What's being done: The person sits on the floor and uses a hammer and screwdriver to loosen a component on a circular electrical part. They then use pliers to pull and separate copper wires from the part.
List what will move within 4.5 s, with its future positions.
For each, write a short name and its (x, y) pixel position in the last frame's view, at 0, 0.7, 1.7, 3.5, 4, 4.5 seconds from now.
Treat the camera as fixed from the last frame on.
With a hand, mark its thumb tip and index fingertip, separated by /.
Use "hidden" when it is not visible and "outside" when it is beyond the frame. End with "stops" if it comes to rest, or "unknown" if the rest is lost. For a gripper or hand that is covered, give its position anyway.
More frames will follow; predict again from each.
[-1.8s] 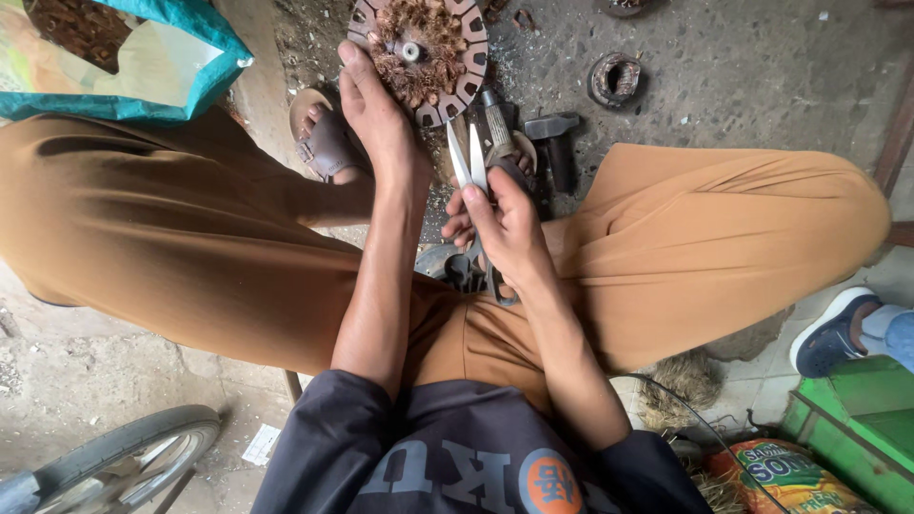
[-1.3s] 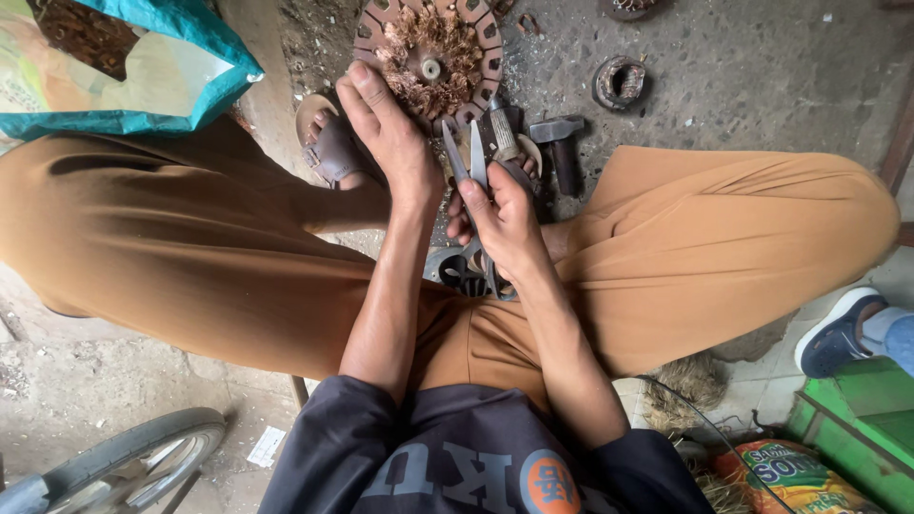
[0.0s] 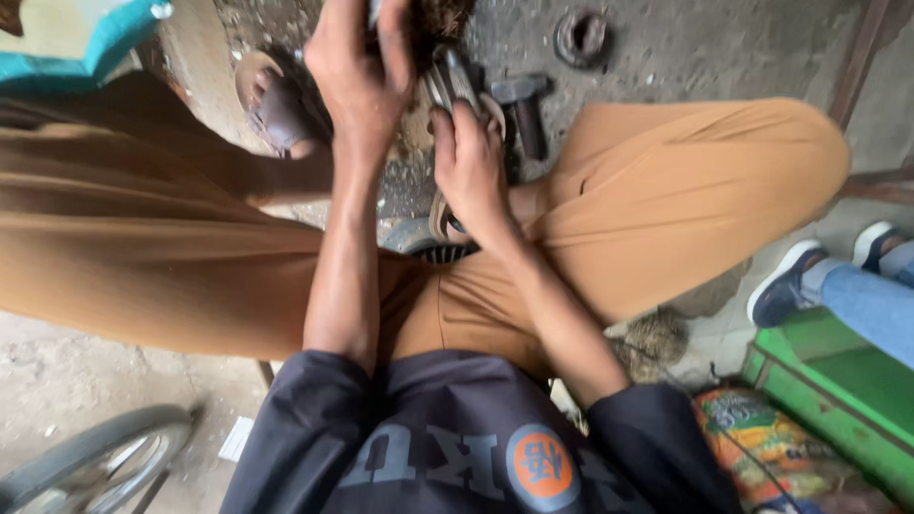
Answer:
round motor stator with copper windings: (417, 21) (391, 27) (413, 37) (461, 70) (436, 56) (408, 40)
metal scissors with dark handles: (454, 114) (444, 177) (461, 143) (453, 198) (482, 208) (499, 163)
left hand: outside (304, 2)/(332, 4) (344, 8)/(348, 12) (486, 22)/outside unknown
right hand: (435, 107)/(442, 113) (430, 143)/(423, 158) (434, 118)/(442, 124) (543, 72)/(453, 73) (482, 166)/(458, 165) (458, 115)/(448, 135)

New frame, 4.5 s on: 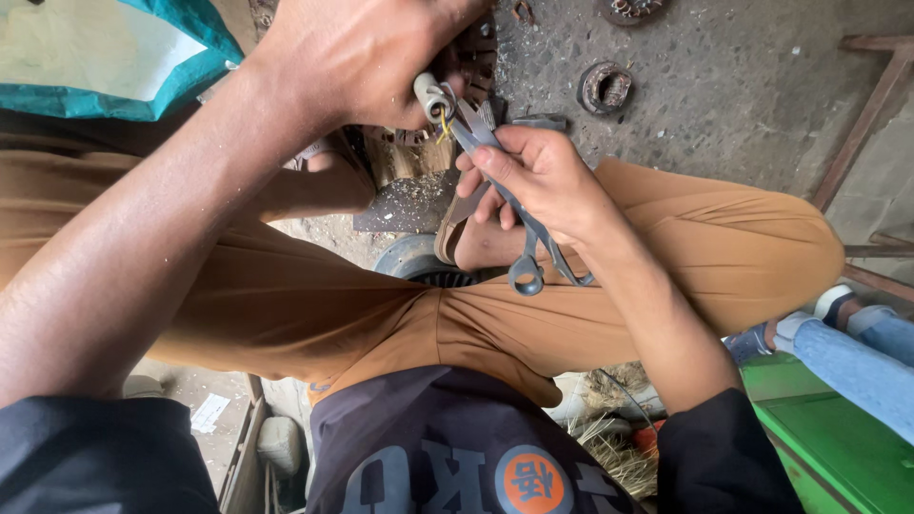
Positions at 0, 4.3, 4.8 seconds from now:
metal scissors with dark handles: (514, 203) (477, 198) (462, 211)
right hand: (482, 153)/(468, 167) (470, 131)/(461, 133) (447, 170)/(437, 178)

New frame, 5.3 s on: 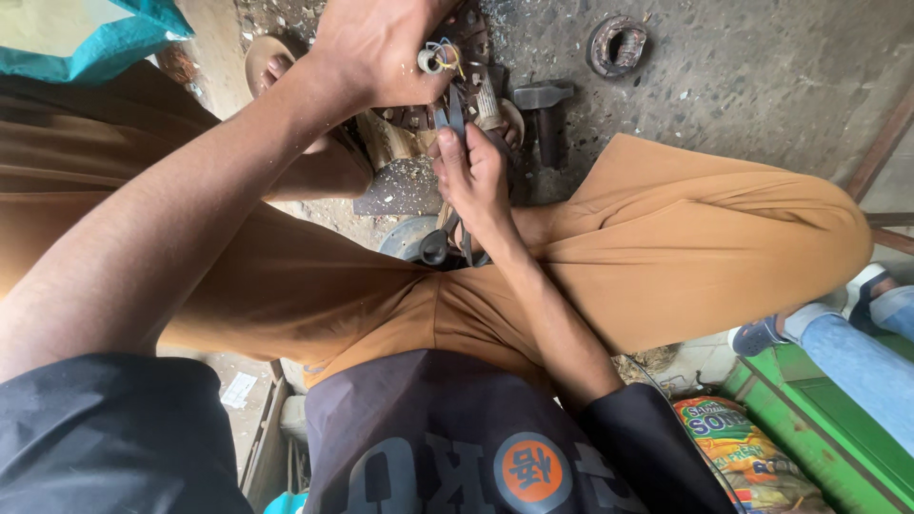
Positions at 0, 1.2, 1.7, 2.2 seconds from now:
metal scissors with dark handles: (456, 174) (459, 192) (462, 187) (447, 174)
right hand: (445, 133)/(439, 153) (450, 149)/(437, 150) (444, 140)/(432, 150) (460, 110)/(444, 132)

